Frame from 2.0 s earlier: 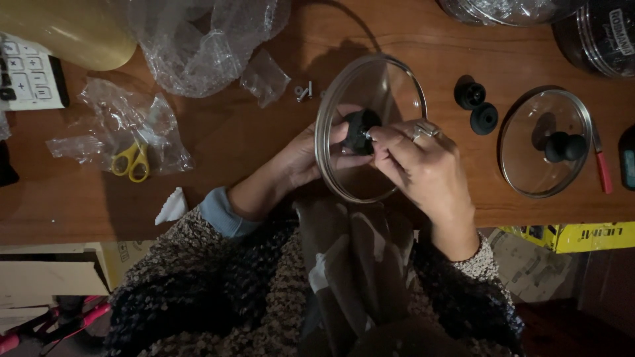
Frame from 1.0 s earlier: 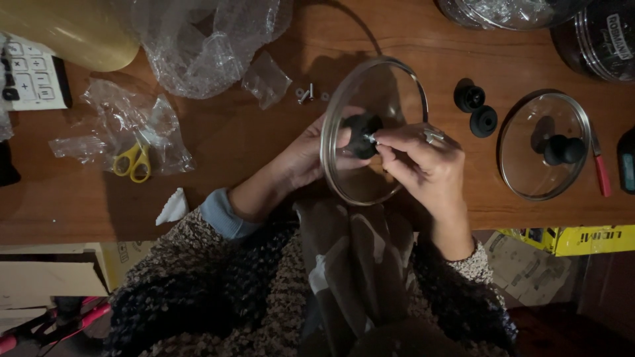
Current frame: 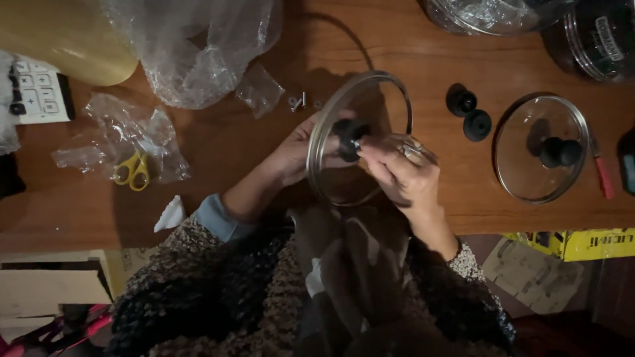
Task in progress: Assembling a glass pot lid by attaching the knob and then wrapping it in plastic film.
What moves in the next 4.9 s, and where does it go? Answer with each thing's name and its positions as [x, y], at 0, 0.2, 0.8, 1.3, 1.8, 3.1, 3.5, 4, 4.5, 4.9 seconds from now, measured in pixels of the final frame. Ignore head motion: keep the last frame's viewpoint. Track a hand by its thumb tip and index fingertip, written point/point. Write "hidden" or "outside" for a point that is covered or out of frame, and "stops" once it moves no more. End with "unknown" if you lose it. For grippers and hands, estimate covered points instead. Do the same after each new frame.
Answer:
right hand: [362, 153]/[366, 145] [360, 155]/[364, 145] [348, 158]/[358, 133] [357, 157]/[349, 140] [357, 157]/[356, 130] [359, 147]/[362, 131] [356, 149]/[363, 130] [354, 152]/[366, 129] [357, 149]/[365, 130] [357, 151]/[366, 135]

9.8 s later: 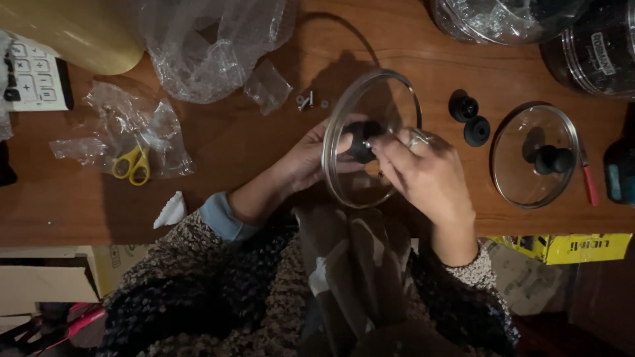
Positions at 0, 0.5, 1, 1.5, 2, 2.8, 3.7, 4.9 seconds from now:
glass pot lid with black knob: [372, 138] [373, 138] [376, 145] [371, 138] [378, 149] [372, 141] [378, 147] [356, 108]
left hand: [348, 138]/[364, 120] [350, 141]/[361, 117] [353, 154]/[363, 120] [346, 143]/[357, 115] [353, 158]/[362, 121] [348, 149]/[357, 116] [362, 163]/[360, 119] [338, 151]/[357, 113]
right hand: [373, 154]/[383, 143] [372, 151]/[379, 143] [369, 152]/[383, 150] [376, 150]/[378, 140] [368, 155]/[374, 149] [385, 154]/[381, 146] [372, 168]/[372, 146] [381, 163]/[429, 119]

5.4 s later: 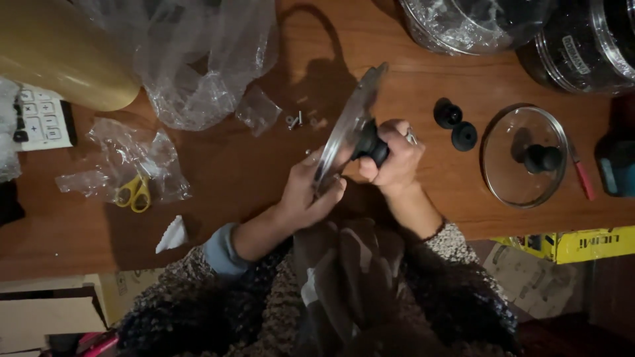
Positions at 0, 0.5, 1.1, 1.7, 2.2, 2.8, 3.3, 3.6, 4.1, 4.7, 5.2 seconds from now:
glass pot lid with black knob: [351, 132] [356, 139] [358, 136] [355, 132] [354, 126] [373, 80] [334, 26] [333, 17] [359, 30] stops
film-wrapped glass lid without knob: [478, 16] [478, 16] [478, 16] [478, 16] [478, 16] [478, 16] [478, 16] [478, 16] [478, 16] outside outside
left hand: [338, 183]/[348, 150] [352, 187]/[357, 146] [337, 179]/[350, 144] [330, 177]/[344, 146] [331, 170]/[337, 145] [312, 133]/[291, 87] [299, 128]/[295, 105] [296, 125]/[291, 106] [300, 124]/[295, 104] [300, 120]/[298, 105] [300, 120]/[301, 108]
right hand: [354, 159]/[377, 133] [385, 136]/[376, 129] [393, 127]/[373, 156] [350, 160]/[366, 136] [363, 126]/[365, 122] [369, 82]/[389, 57] [324, 27]/outside [323, 27]/outside [428, 88]/[425, 68] [469, 27]/[452, 23] [494, 25]/[482, 20]

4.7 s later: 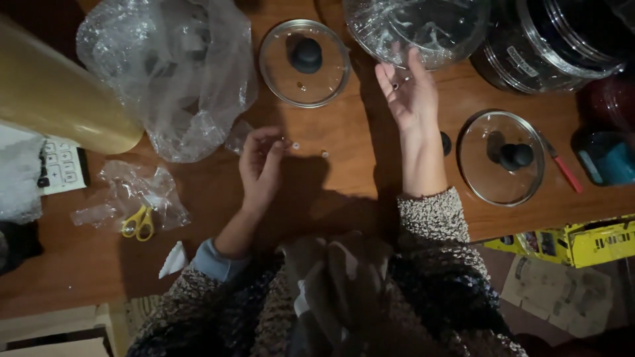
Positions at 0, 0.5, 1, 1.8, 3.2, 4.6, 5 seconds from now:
film-wrapped glass lid without knob: [417, 18] [424, 10] [424, 32] [341, 158] [339, 162] [332, 148] [333, 152]
left hand: [278, 144]/[275, 132] [279, 144]/[279, 134] [281, 148]/[285, 138] [287, 146]/[306, 132] [324, 175]/[324, 146] [332, 198]/[339, 184] [334, 199]/[339, 173]
right hand: [416, 49]/[403, 48] [436, 45]/[427, 42] [427, 91]/[428, 79] [399, 198]/[392, 179] [393, 142]/[406, 143] [346, 197]/[351, 170] [348, 194]/[362, 172]

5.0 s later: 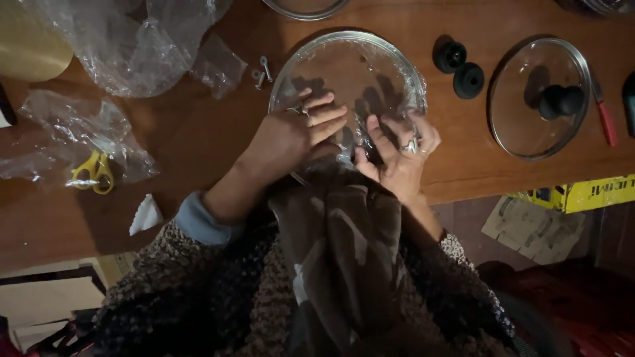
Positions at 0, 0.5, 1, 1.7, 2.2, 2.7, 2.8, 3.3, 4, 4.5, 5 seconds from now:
film-wrapped glass lid without knob: [347, 107] [347, 105] [344, 105] [333, 104] [336, 104] stops
yellow-handled scissors: [94, 170] [94, 170] [94, 170] [94, 170] [90, 165] [78, 178] [66, 187] [37, 243] [394, 156] [395, 109] [385, 108]
crumpled clear plastic wrapper: [79, 139] [79, 139] [79, 139] [71, 138] [49, 129] [60, 137] stops
left hand: [336, 153]/[343, 121] [346, 153]/[350, 99] [345, 151]/[341, 94] [108, 183]/[110, 156] [88, 177]/[43, 167] [94, 190]/[50, 191] [81, 199]/[51, 195] [56, 236]/[24, 248] [344, 172]/[354, 143] [342, 170]/[353, 134] [337, 161]/[341, 127]
right hand: [352, 146]/[371, 118] [348, 152]/[350, 127] [353, 134]/[378, 101] [366, 124]/[370, 118] [409, 113]/[412, 109] [372, 145]/[378, 131] [372, 144]/[377, 133] [381, 135]/[388, 127] [371, 160]/[376, 151] [375, 120]/[394, 104] [368, 118]/[387, 103]

